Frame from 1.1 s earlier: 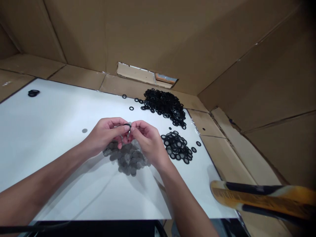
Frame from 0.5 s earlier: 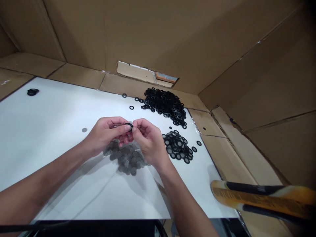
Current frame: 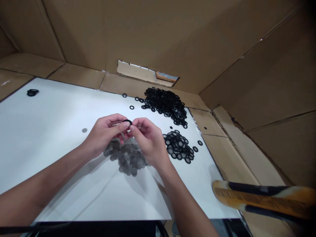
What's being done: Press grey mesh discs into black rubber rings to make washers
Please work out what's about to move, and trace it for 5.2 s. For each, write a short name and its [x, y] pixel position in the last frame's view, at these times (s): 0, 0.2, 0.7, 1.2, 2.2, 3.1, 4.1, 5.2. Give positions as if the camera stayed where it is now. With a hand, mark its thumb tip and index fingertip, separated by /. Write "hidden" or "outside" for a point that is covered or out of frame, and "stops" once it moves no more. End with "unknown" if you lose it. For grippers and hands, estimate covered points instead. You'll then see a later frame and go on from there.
left hand: [131, 124]/[130, 126] [133, 128]/[132, 128] [134, 128]/[131, 132] [134, 131]/[133, 132] [132, 132]/[132, 134] [132, 134]/[131, 134] [132, 126]/[129, 128] [131, 127]/[128, 128]

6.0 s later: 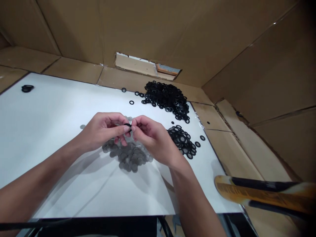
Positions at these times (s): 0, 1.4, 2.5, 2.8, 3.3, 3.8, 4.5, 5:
right hand: [131, 127]/[132, 131] [129, 128]/[132, 134] [132, 119]/[130, 130] [131, 120]/[131, 128] [130, 123]/[132, 129] stops

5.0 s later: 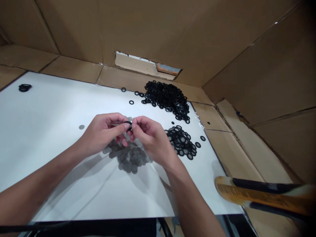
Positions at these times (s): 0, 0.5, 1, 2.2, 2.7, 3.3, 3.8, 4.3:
black rubber ring with grey mesh disc: [127, 125] [127, 124] [128, 124] [127, 124] [127, 124] [130, 123] [179, 137] hidden
left hand: [132, 126]/[132, 129] [132, 126]/[132, 127] [132, 124]/[130, 128] [132, 126]/[129, 128] [131, 125]/[128, 129] [133, 123]/[129, 124] [124, 117]/[125, 118] [117, 116]/[120, 114]
right hand: [130, 124]/[131, 130] [131, 123]/[131, 127] [131, 123]/[132, 129] [130, 123]/[131, 129] [130, 123]/[131, 129] [138, 121]/[138, 126] [183, 131]/[186, 135] [163, 108]/[167, 103]

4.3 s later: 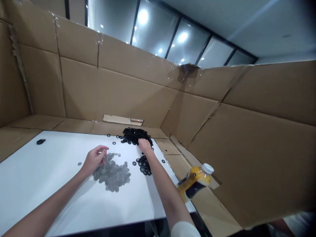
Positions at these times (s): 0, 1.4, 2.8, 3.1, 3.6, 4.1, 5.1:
left hand: [107, 150]/[108, 149] [112, 154]/[109, 158] [114, 154]/[113, 155] [113, 154]/[111, 155] [114, 155]/[112, 157] [114, 155]/[111, 156] [116, 155]/[114, 158]
right hand: [136, 145]/[138, 141] [113, 155]/[114, 154] [114, 153]/[114, 155] [114, 155]/[113, 156] [113, 155]/[113, 156] [113, 154]/[113, 155] [114, 156]/[114, 159]

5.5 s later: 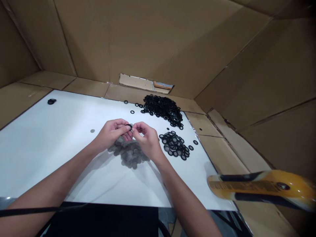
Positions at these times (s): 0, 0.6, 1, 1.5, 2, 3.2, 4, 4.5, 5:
left hand: [133, 127]/[131, 129] [136, 133]/[133, 137] [135, 130]/[133, 134] [133, 127]/[131, 129] [135, 131]/[133, 135] [135, 129]/[133, 134] [134, 127]/[133, 130] [136, 129]/[134, 134] [134, 127]/[133, 128]

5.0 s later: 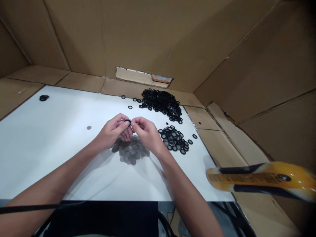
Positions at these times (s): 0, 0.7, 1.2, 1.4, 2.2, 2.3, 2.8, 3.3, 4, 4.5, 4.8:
left hand: [131, 122]/[131, 123] [133, 124]/[131, 128] [133, 123]/[130, 125] [134, 129]/[132, 132] [132, 126]/[131, 129] [133, 125]/[131, 127] stops

